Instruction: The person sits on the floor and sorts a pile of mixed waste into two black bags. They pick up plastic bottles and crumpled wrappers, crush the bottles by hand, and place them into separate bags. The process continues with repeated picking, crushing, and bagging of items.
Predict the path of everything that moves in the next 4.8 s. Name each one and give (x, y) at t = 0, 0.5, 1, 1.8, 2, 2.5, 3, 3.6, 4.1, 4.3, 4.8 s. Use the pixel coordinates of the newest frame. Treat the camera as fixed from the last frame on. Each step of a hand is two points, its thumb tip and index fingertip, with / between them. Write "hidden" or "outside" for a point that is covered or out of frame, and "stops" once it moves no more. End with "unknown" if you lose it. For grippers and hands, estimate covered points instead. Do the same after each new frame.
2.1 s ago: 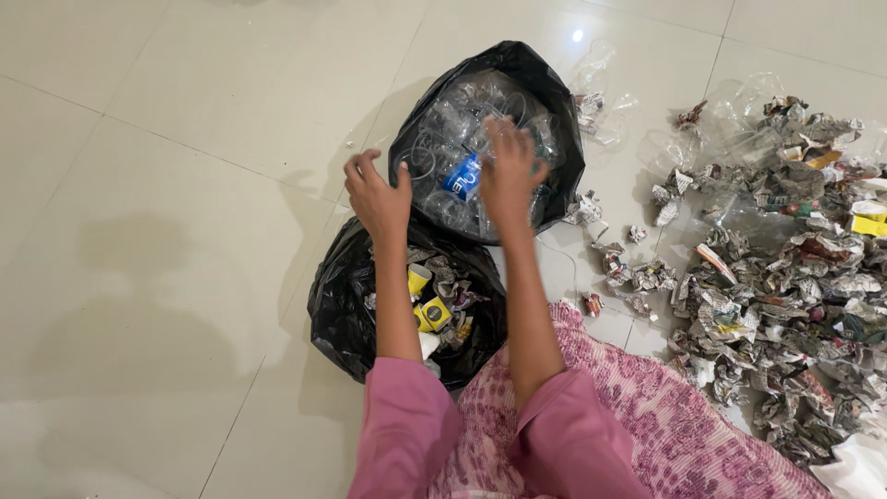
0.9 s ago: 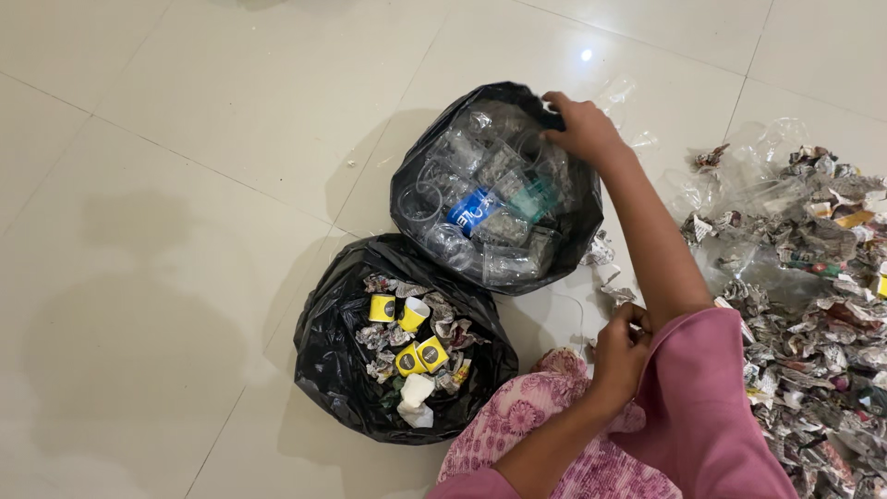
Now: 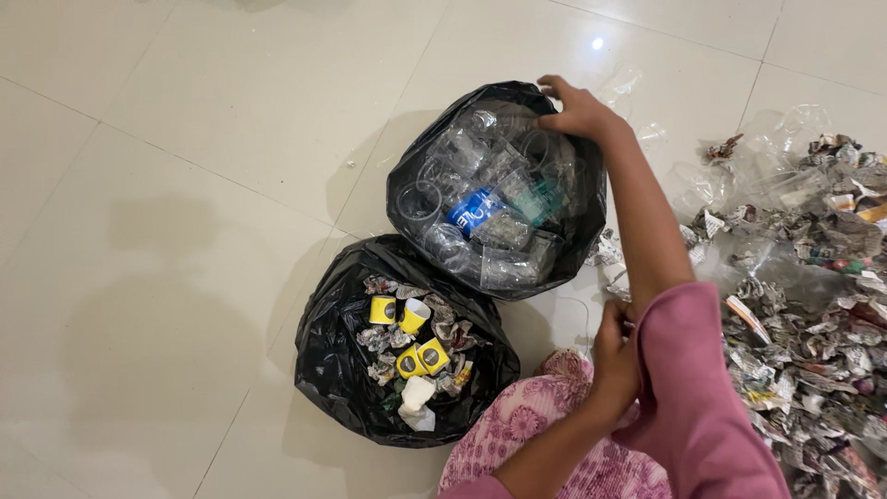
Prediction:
left hand: (647, 319)/(639, 321) (638, 311)/(631, 312) (642, 314)/(630, 317) (652, 331)/(651, 320) (658, 326)/(658, 317) (664, 326)/(663, 316) (664, 322)/(663, 314) (662, 315)/(656, 308) (658, 311)/(656, 308) (653, 314)/(651, 308) (661, 308)/(666, 271)
right hand: (539, 126)/(543, 77) (550, 121)/(529, 93) (534, 128)/(524, 88) (550, 126)/(555, 74) (583, 154)/(591, 122) (592, 153)/(626, 126) (591, 194)/(635, 168) (587, 240)/(629, 215) (612, 233)/(659, 202) (694, 282)/(748, 247) outside

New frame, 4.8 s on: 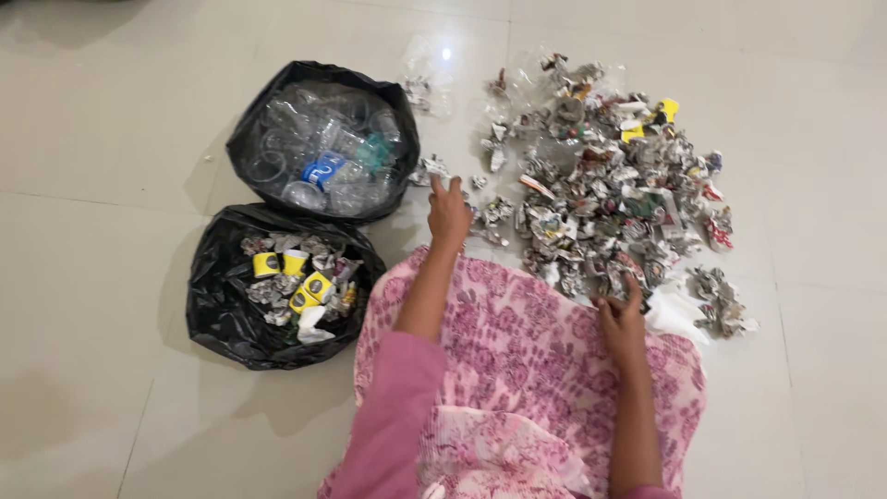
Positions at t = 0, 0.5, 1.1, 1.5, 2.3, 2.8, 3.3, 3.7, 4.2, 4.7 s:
clear plastic cup: (438, 98) (451, 109) (467, 121) (533, 251) (548, 274) (549, 277) (538, 280) (541, 285) (536, 288) (532, 297)
left hand: (465, 207)/(459, 179) (464, 140)/(472, 110) (479, 131)/(477, 121) (537, 264)/(534, 257) (544, 293)/(547, 251) (531, 258)/(546, 253) (526, 252)/(544, 256) (527, 254)/(543, 258) (521, 251)/(539, 268) (523, 256)/(542, 270)
right hand: (602, 299)/(629, 273) (589, 329)/(615, 306) (585, 318)/(606, 294) (566, 297)/(585, 270) (547, 285)/(541, 273) (545, 290)/(534, 269) (521, 308)/(520, 275) (532, 315)/(524, 280) (568, 324)/(525, 297) (522, 322)/(516, 289)

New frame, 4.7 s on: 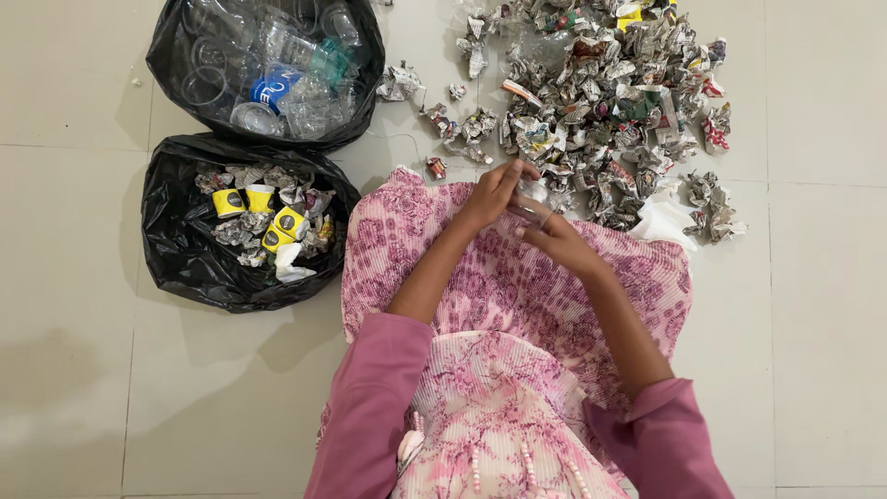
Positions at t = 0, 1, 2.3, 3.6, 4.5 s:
clear plastic cup: (528, 207) (538, 209) (329, 24) (273, 10) outside
left hand: (516, 162)/(535, 178) (505, 191)/(520, 181) (535, 169)/(537, 163) (539, 212)/(540, 212) (538, 215)/(540, 214)
right hand: (516, 234)/(508, 199) (552, 230)/(531, 187) (327, 62)/(342, 14) (289, 33)/outside outside

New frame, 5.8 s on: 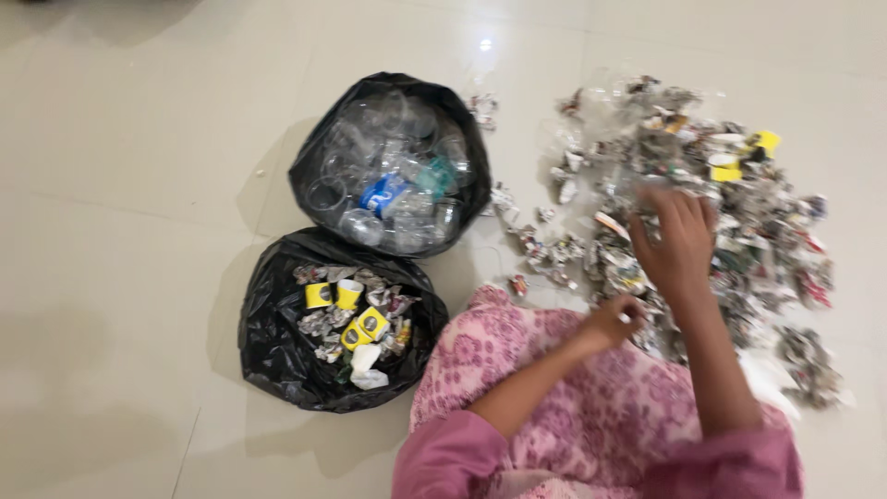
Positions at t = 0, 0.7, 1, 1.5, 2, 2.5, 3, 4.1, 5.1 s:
black bag of paper waste: (341, 320) (341, 320) (341, 320) (341, 320) (341, 320) (341, 320) (341, 320) (348, 295) (338, 333)
crumpled newspaper piece: (619, 269) (619, 269) (619, 269) (620, 263) (643, 411) (599, 400) (325, 317) (308, 370) (308, 370)
left hand: (643, 322)/(640, 315) (585, 298)/(585, 270) (621, 305)/(627, 261) (625, 274)/(630, 254) (638, 461)/(644, 414) (378, 378)/(350, 357) (317, 401)/(287, 362) (291, 343)/(260, 346) (278, 334)/(265, 312)
right hand: (634, 218)/(646, 198) (741, 441)/(770, 424) (737, 432)/(765, 418) (737, 426)/(759, 414) (629, 412)/(644, 370) (596, 402)/(596, 407) (321, 350)/(330, 304) (432, 283)/(438, 270) (414, 289)/(417, 269)

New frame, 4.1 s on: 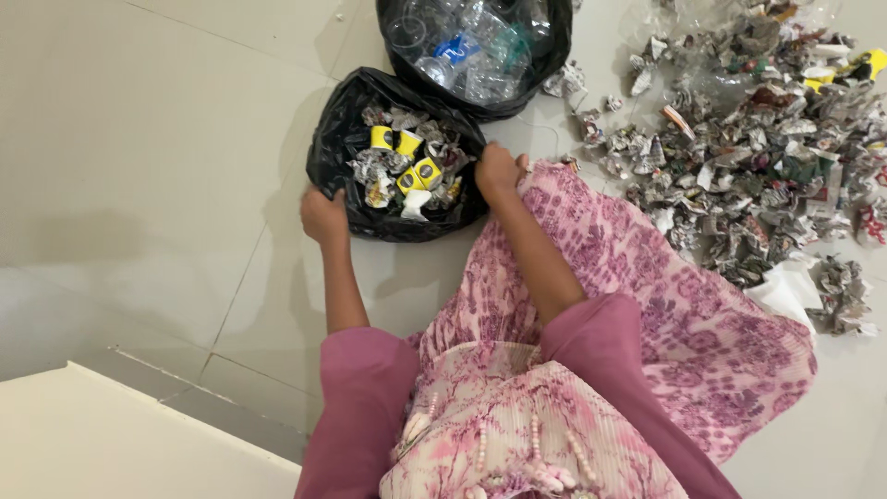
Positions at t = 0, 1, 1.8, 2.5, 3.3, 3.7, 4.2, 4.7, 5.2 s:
black bag of paper waste: (399, 155) (383, 193) (370, 198) (381, 196) (378, 181) (387, 188) (387, 201) stops
left hand: (342, 193)/(314, 189) (330, 183)/(321, 160) (271, 196)/(264, 180) (230, 157)/(273, 144) (286, 204)/(306, 188) (272, 238)/(313, 212) (309, 242)/(318, 225) (307, 266)/(314, 254) (409, 274)/(393, 264)
right hand: (481, 160)/(489, 148) (462, 169)/(468, 150) (497, 160)/(504, 151) (494, 131)/(483, 146) (477, 156)/(463, 152) (485, 171)/(465, 168) (462, 227)/(443, 222) (453, 236)/(446, 244) (420, 198)/(393, 177)

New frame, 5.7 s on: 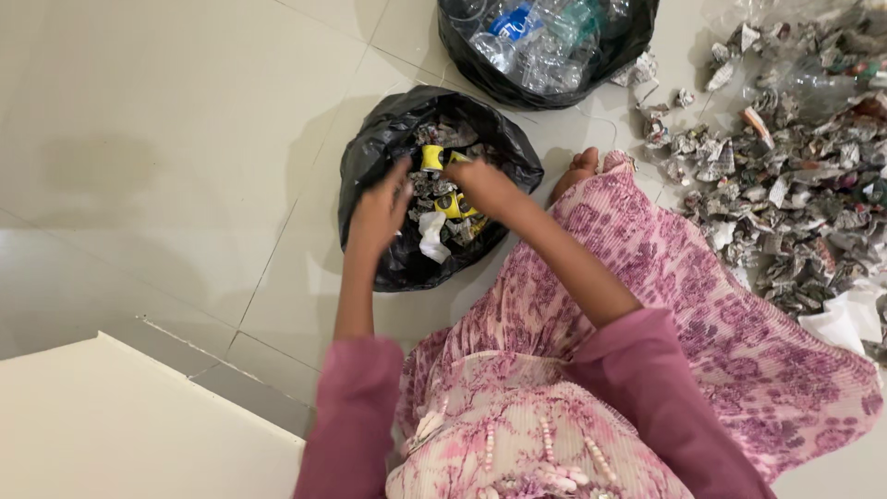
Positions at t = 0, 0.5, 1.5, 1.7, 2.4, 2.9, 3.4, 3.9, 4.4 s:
black bag of paper waste: (437, 189) (432, 179) (436, 177) (438, 185) (446, 184) (453, 190) (450, 186) (442, 183) (444, 205)
left hand: (409, 190)/(405, 162) (401, 120)/(395, 117) (456, 164)/(471, 137) (473, 150)/(485, 110) (355, 184)/(354, 124) (360, 173)/(361, 116) (383, 116)/(390, 97) (394, 141)/(404, 104) (404, 303)/(406, 289)
right hand: (470, 183)/(443, 176) (486, 248)/(487, 229) (517, 158)/(540, 129) (526, 140)/(533, 143) (525, 235)/(519, 228) (537, 228)/(519, 218) (503, 273)/(501, 271) (496, 287)/(490, 249) (565, 229)/(523, 205)

